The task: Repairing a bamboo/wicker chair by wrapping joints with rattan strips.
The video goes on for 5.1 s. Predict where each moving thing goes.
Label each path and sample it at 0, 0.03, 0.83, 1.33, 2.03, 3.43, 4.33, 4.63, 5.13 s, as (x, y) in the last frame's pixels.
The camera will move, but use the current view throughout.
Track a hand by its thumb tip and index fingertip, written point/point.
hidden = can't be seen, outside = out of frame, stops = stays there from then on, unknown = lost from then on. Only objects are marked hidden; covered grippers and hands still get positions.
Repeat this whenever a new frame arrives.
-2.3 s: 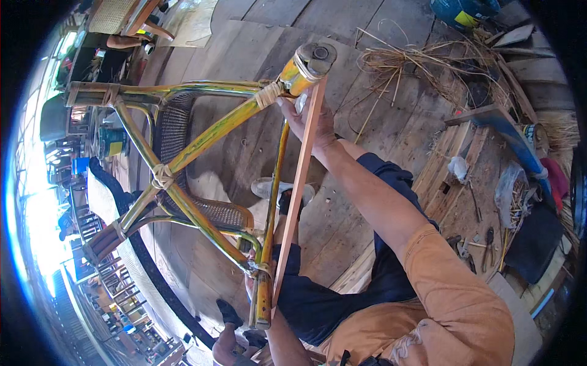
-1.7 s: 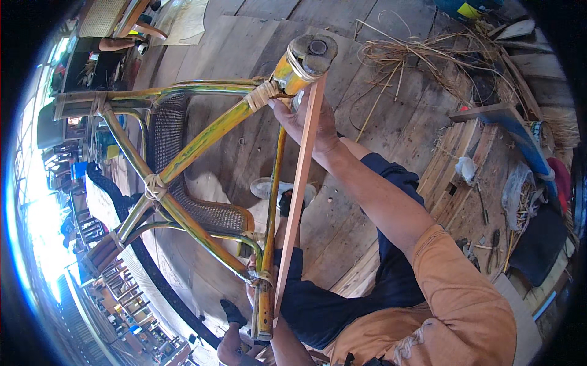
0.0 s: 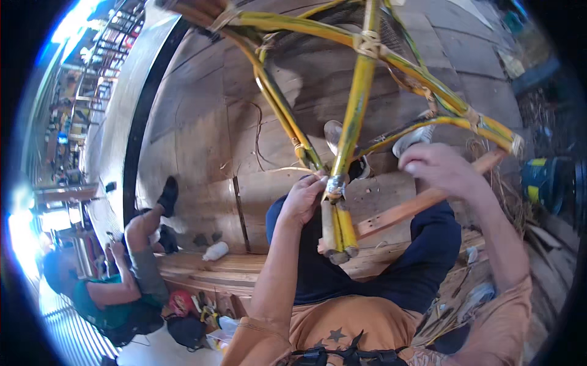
yellow bamboo chair: (369, 46) (370, 45) (377, 61) (380, 61) (377, 59) (370, 69) (370, 103) (368, 103) (368, 112)
long thin rattan strip: (286, 169) (289, 169) (280, 168) (277, 166) (285, 164) (377, 179) (376, 185) (377, 184) (381, 185)
left hand: (327, 176)/(332, 177) (327, 176)/(332, 177) (339, 175)/(341, 176) (340, 172)/(343, 174) (339, 194)/(326, 179) (331, 187)/(334, 178) (342, 193)/(339, 181) (344, 193)/(340, 177) (345, 193)/(341, 175)
right hand: (430, 173)/(424, 170) (411, 173)/(406, 172) (352, 180)/(341, 178) (351, 183)/(341, 180) (362, 189)/(353, 182) (367, 217)/(371, 210) (375, 214)/(371, 210) (377, 215)/(371, 210) (386, 222)/(383, 212)

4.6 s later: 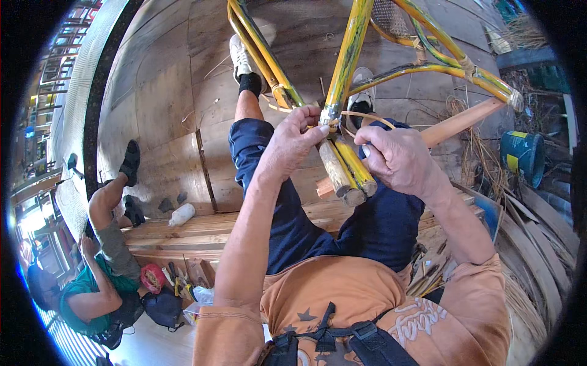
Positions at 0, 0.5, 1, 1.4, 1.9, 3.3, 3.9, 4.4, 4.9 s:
yellow bamboo chair: (356, 32) (356, 40) (357, 50) (357, 43) (355, 44) (354, 14) (361, 21) (383, 31) outside
long thin rattan strip: (367, 115) (372, 117) (376, 119) (375, 127) (334, 124) (344, 112) (427, 108) (189, 78) (256, 116)
left hand: (326, 127)/(320, 112) (328, 127)/(321, 110) (331, 129)/(328, 114) (332, 127)/(328, 113) (333, 122)/(328, 114) (329, 109)/(336, 116) (331, 122)/(339, 126) (334, 136)/(339, 153) (311, 127)/(317, 134)
right hand: (370, 149)/(364, 141) (381, 158)/(377, 146) (379, 164)/(370, 146) (388, 166)/(391, 159) (333, 147)/(347, 145) (336, 113)/(376, 127) unknown

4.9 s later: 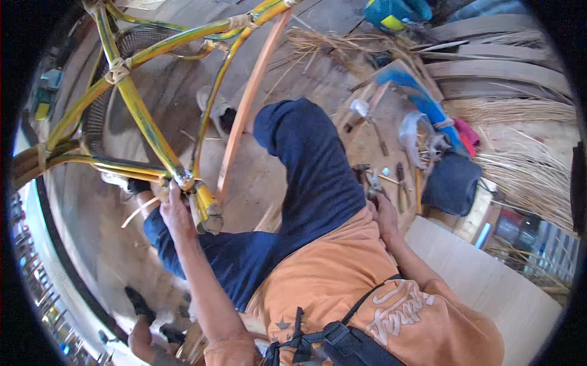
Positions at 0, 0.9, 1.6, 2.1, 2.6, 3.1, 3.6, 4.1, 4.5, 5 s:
long thin rattan strip: (139, 210) (138, 216) (141, 220) (141, 218) (137, 224) (140, 218) (131, 215) (134, 192) (134, 181) (135, 183)
hammer with dark handle: (369, 186) (270, 188) (241, 207) (242, 202) (284, 175) (379, 167) hidden hidden hidden hidden
left hand: (174, 182)/(184, 181) (177, 190)/(165, 182) (175, 194)/(168, 196) (172, 186)/(169, 192) (175, 187)/(166, 188) (170, 177)/(182, 176) (173, 171)/(182, 167) (183, 164)/(194, 166) (190, 161)/(199, 162) (178, 181)/(176, 173)
right hand: (377, 196)/(375, 191) (257, 180)/(259, 188) (227, 200)/(230, 203) (230, 204)/(232, 205) (271, 172)/(266, 172) (385, 182)/(386, 171) (362, 105)/(358, 98) (190, 130)/(193, 132) (193, 162)/(194, 168) (208, 151)/(211, 149)

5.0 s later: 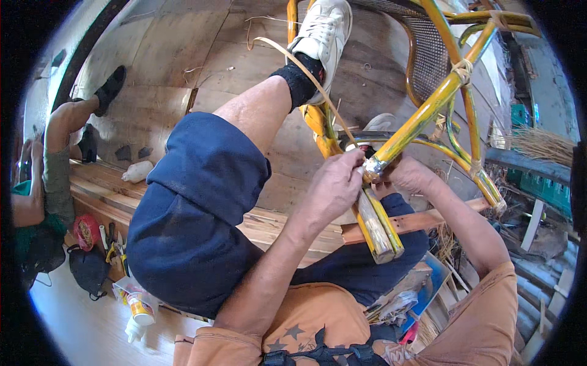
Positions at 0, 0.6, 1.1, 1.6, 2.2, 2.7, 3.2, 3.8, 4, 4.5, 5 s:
long thin rattan strip: (314, 81) (375, 116) (350, 133) (317, 104) (429, 124) (349, 96) (358, 89) (377, 88) (405, 83) (380, 87) (360, 109)
left hand: (355, 165)/(356, 153) (367, 174)/(361, 157) (363, 170)/(362, 156) (359, 159)/(363, 158) (362, 152)/(362, 153) (365, 158)/(366, 162) (377, 178)/(369, 160) (374, 176)/(366, 167) (375, 175)/(364, 165) (377, 178)/(364, 166) (376, 177)/(361, 153)
right hand: (375, 177)/(373, 176) (404, 215)/(409, 214) (403, 208)/(408, 211) (351, 151)/(352, 145) unknown

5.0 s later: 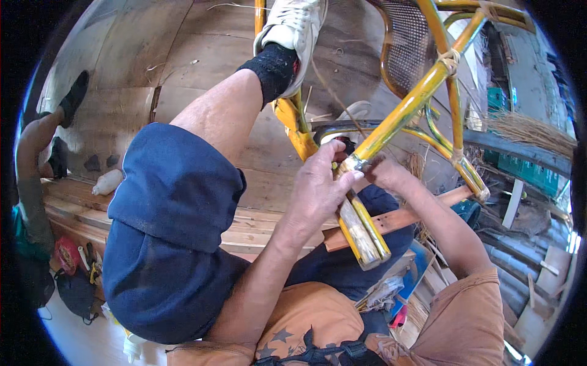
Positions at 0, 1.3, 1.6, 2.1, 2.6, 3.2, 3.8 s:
yellow bamboo chair: (439, 73) (417, 99) (414, 97) (432, 77) (439, 73) (436, 77) (435, 77)
long thin rattan strip: (335, 99) (419, 155) (417, 151) (320, 74) (319, 99) (323, 120) (326, 122)
left hand: (356, 174)/(338, 148) (334, 165)/(337, 157) (337, 148)/(337, 156) (341, 146)/(327, 144) (348, 151)/(344, 151) (321, 136)/(334, 148) (327, 139)/(335, 153)
right hand: (354, 167)/(356, 172) (329, 160)/(335, 154) (304, 138)/(318, 133) (460, 165)/(458, 145) (348, 164)/(333, 147) (343, 153)/(342, 152) (343, 161)/(338, 152)

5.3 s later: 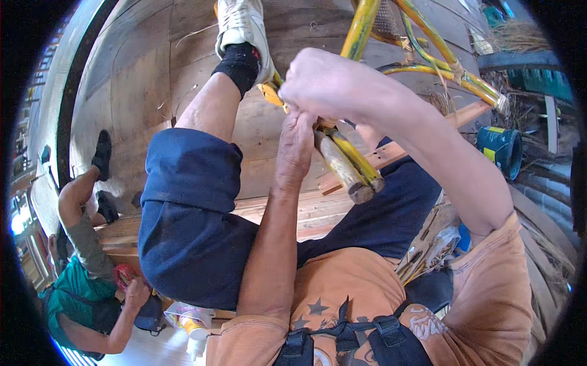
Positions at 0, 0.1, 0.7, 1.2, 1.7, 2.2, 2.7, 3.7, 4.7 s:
yellow bamboo chair: (365, 20) (365, 17) (366, 15) (369, 5) (366, 19) (371, 1) outside outside outside
long thin rattan strip: (440, 78) (436, 76) (389, 68) (302, 62) (354, 111) (361, 113) (351, 111) (361, 114) (349, 114)
left hand: (318, 115)/(320, 111) (315, 113)/(321, 110) (323, 117)/(324, 100) (337, 113)/(334, 102) (331, 102)/(332, 99) (307, 95)/(324, 95) (262, 86)/(296, 87) (261, 84)/(300, 93) (248, 90)/(296, 94)
right hand: (305, 104)/(304, 98) (290, 97)/(292, 96) (294, 84)/(295, 83) (367, 111)/(366, 104) (366, 116)/(374, 119) (372, 121)/(380, 122) (492, 198)/(491, 191) (438, 227)/(439, 223) (434, 214)/(433, 211)

